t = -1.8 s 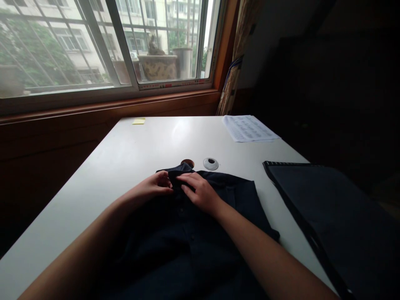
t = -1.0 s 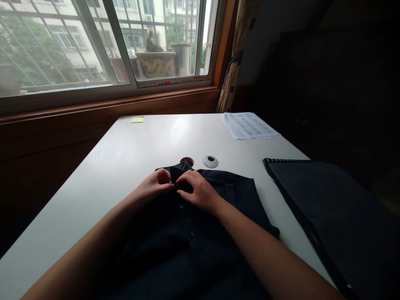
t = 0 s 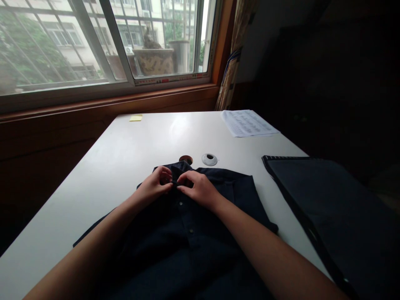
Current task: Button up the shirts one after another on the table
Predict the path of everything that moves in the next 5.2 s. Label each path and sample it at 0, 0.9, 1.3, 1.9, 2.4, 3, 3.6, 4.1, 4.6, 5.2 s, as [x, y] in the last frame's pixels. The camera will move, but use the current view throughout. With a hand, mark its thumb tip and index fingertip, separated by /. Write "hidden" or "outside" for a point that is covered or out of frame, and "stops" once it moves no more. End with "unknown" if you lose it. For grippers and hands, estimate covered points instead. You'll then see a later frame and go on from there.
left hand: [173, 184]/[171, 176] [174, 186]/[170, 179] [174, 186]/[169, 180] [174, 185]/[167, 183] [172, 185]/[171, 185] [175, 188]/[176, 178] [174, 184]/[175, 173] [169, 182]/[175, 175] [169, 183]/[176, 178] [169, 183]/[176, 179]
right hand: [179, 187]/[179, 184] [180, 185]/[180, 181] [179, 190]/[177, 182] [179, 188]/[178, 184] [180, 186]/[180, 184] [182, 184]/[182, 183] [187, 180]/[182, 163] [193, 175]/[186, 165] [195, 174]/[189, 163] [195, 173]/[192, 162]

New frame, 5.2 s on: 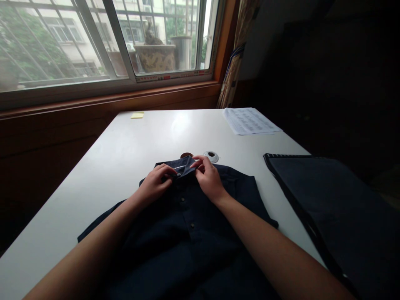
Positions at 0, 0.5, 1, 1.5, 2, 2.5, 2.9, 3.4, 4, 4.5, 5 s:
right hand: [197, 170]/[193, 159] [198, 170]/[196, 158] [199, 169]/[197, 159] [204, 166]/[202, 157] stops

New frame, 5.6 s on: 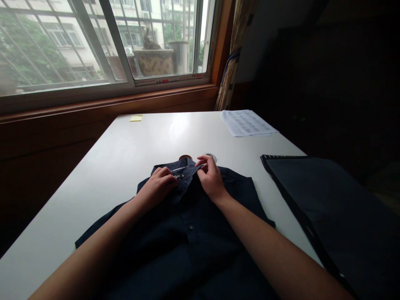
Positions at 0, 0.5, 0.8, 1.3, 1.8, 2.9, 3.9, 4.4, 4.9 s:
dark navy button-up shirt: [189, 229] [189, 229] [189, 229] [189, 229] [189, 230] [188, 230] [187, 242] [186, 243] [188, 247]
left hand: [176, 183]/[177, 184] [177, 185]/[179, 185] [176, 185]/[179, 185] [179, 193]/[183, 192] [180, 198]/[177, 197] [175, 180]/[171, 186] [169, 197]/[168, 200] stops
right hand: [200, 169]/[199, 160] [200, 169]/[198, 160] [200, 170]/[198, 161] [196, 165]/[199, 160] [188, 171]/[182, 173] [181, 189]/[174, 179] [198, 209]/[189, 199] stops

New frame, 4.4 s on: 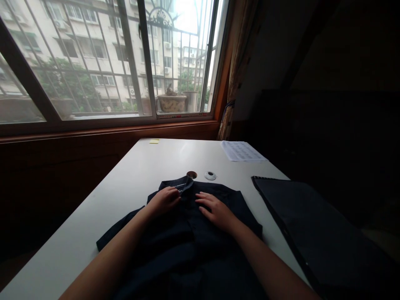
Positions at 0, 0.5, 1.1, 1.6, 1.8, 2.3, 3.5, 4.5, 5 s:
left hand: [180, 199]/[177, 201] [180, 200]/[178, 202] [178, 201]/[178, 203] [180, 210]/[184, 211] [179, 214]/[186, 212] [178, 213]/[185, 213] [183, 209]/[182, 213] stops
right hand: [201, 209]/[195, 203] [201, 209]/[195, 203] [201, 209]/[194, 204] [201, 209]/[194, 203] [198, 206]/[194, 204] [187, 212]/[186, 211] [189, 212]/[190, 213] stops

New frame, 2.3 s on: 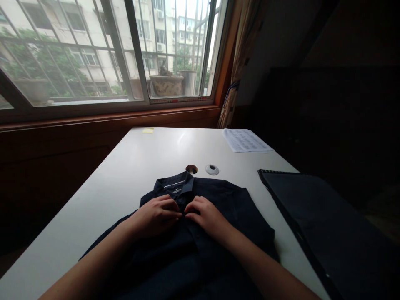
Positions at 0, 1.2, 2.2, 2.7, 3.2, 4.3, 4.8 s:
left hand: [177, 219]/[185, 218] [183, 213]/[182, 217] [185, 216]/[183, 220] [185, 214]/[184, 219] [185, 215]/[186, 217] [181, 213]/[185, 212] [180, 212]/[181, 215]
right hand: [187, 215]/[186, 215] [190, 215]/[191, 217] [190, 214]/[191, 216] [189, 214]/[191, 217] [192, 209]/[181, 203] [196, 208]/[190, 209] [197, 208]/[192, 211]

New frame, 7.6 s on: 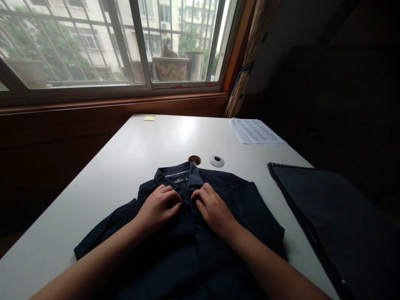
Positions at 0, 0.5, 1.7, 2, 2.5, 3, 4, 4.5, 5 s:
left hand: [179, 204]/[181, 205] [181, 204]/[184, 203] [182, 204]/[184, 205] [182, 203]/[181, 205] [181, 204]/[186, 198] [177, 204]/[187, 190] [174, 204]/[188, 204] stops

